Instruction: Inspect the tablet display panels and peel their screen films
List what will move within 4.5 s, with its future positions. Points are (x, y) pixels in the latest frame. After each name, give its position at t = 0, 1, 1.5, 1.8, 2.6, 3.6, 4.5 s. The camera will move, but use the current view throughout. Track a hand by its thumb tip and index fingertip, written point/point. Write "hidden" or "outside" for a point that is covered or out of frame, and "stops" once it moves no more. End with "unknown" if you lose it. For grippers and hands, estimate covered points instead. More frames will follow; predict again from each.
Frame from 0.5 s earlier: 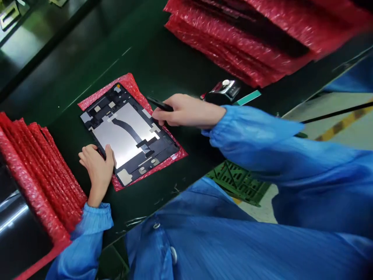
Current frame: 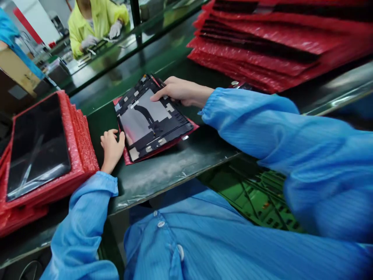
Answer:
black tablet display panel: (152, 118) (133, 130) (137, 131) (135, 135) (137, 143) (138, 143) (137, 136)
black tweezers: (174, 97) (166, 88) (170, 87) (170, 94) (176, 98) (173, 94) (170, 83)
left hand: (121, 133)/(119, 134) (105, 144)/(107, 138) (101, 130)/(106, 141) (93, 129)/(99, 149) (93, 133)/(97, 154) (97, 131)/(103, 146) (97, 121)/(103, 129)
right hand: (149, 103)/(156, 99) (139, 110)/(143, 109) (141, 111)/(146, 108) (143, 116)/(146, 112) (143, 115)/(156, 121) (144, 110)/(157, 117) (144, 99)/(157, 109)

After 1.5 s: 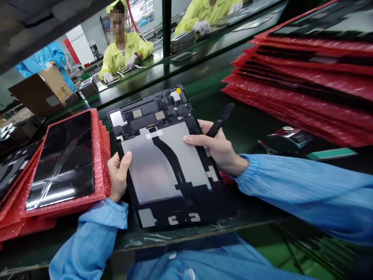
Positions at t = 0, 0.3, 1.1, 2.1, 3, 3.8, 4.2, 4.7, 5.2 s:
black tablet display panel: (169, 159) (167, 163) (167, 172) (168, 172) (166, 163) (159, 141) (157, 145) (155, 142) (157, 138)
black tweezers: (220, 122) (219, 129) (226, 136) (223, 131) (216, 117) (229, 113) (222, 119) (213, 119) (217, 128)
left hand: (131, 151)/(132, 161) (124, 148)/(124, 168) (122, 152)/(121, 173) (126, 150)/(128, 166) (127, 140)/(130, 148) (132, 146)/(131, 150) (127, 147)/(127, 150) (130, 146)/(128, 150) (131, 146)/(130, 148)
right hand: (179, 140)/(183, 137) (181, 147)/(182, 141) (185, 147)/(194, 153) (185, 141)/(196, 149) (181, 126)/(195, 140) (189, 121)/(203, 138) (193, 132)/(195, 137) (182, 122)/(193, 136) (184, 137)/(191, 144)

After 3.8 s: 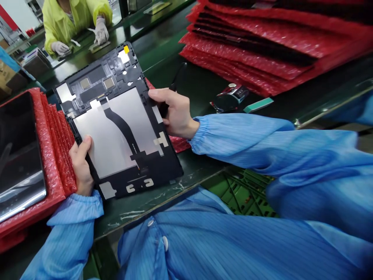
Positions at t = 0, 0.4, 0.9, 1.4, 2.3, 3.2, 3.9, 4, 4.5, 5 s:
black tablet display panel: (118, 123) (115, 128) (114, 125) (114, 121) (112, 123) (113, 132) (115, 135) (115, 135) (113, 138) (122, 151)
black tweezers: (176, 80) (170, 87) (163, 89) (168, 98) (173, 105) (168, 104) (166, 102) (166, 103) (162, 102) (209, 109)
left hand: (89, 135)/(90, 139) (85, 137)/(87, 141) (87, 136)/(87, 140) (88, 136)/(89, 137) (88, 146)/(95, 140) (86, 146)/(90, 140) (84, 145)/(87, 143) (84, 145)/(87, 143) (80, 144)/(83, 140) (85, 144)/(86, 147)
right hand: (143, 95)/(157, 111) (145, 107)/(150, 113) (137, 98)/(148, 112) (141, 115)/(147, 120) (139, 112)/(150, 126) (135, 110)/(147, 126) (134, 111)/(143, 126) (134, 111)/(143, 126) (133, 110)/(136, 122) (175, 168)/(152, 138)

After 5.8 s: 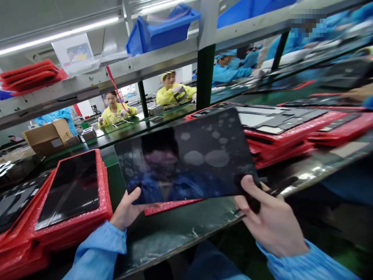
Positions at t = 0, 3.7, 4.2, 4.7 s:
black tablet display panel: (186, 158) (183, 210) (198, 209) (197, 211)
clear protective screen film: (186, 158) hidden (192, 235) (203, 227)
black tweezers: (280, 189) hidden (301, 220) (313, 234)
left hand: (143, 188)/(148, 181) (137, 198)/(146, 210) unknown

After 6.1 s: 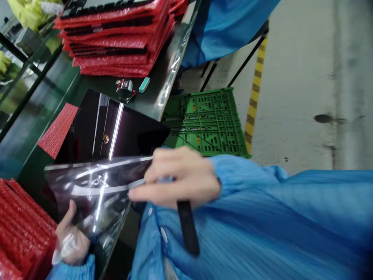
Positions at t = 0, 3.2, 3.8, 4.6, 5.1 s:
black tablet display panel: (105, 159) (123, 173) (120, 166) (110, 160) (110, 161)
clear protective screen film: (96, 198) hidden (119, 158) (101, 168) (21, 231)
black tweezers: (187, 224) hidden hidden (118, 124) (43, 194)
left hand: (79, 200)/(78, 193) (59, 201)/(76, 188) (81, 196)/(89, 188) (70, 188)/(60, 185) unknown

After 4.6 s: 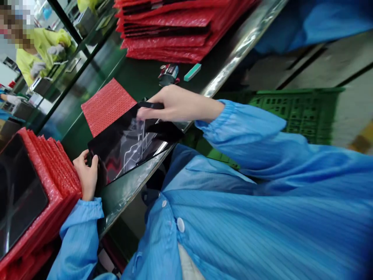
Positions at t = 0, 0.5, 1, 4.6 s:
clear protective screen film: (125, 144) (75, 157) (73, 159) (142, 136)
black tweezers: (152, 106) (89, 139) (104, 108) hidden
right hand: (135, 118)/(148, 123) (72, 167)/(71, 166) (92, 139)/(83, 132) unknown

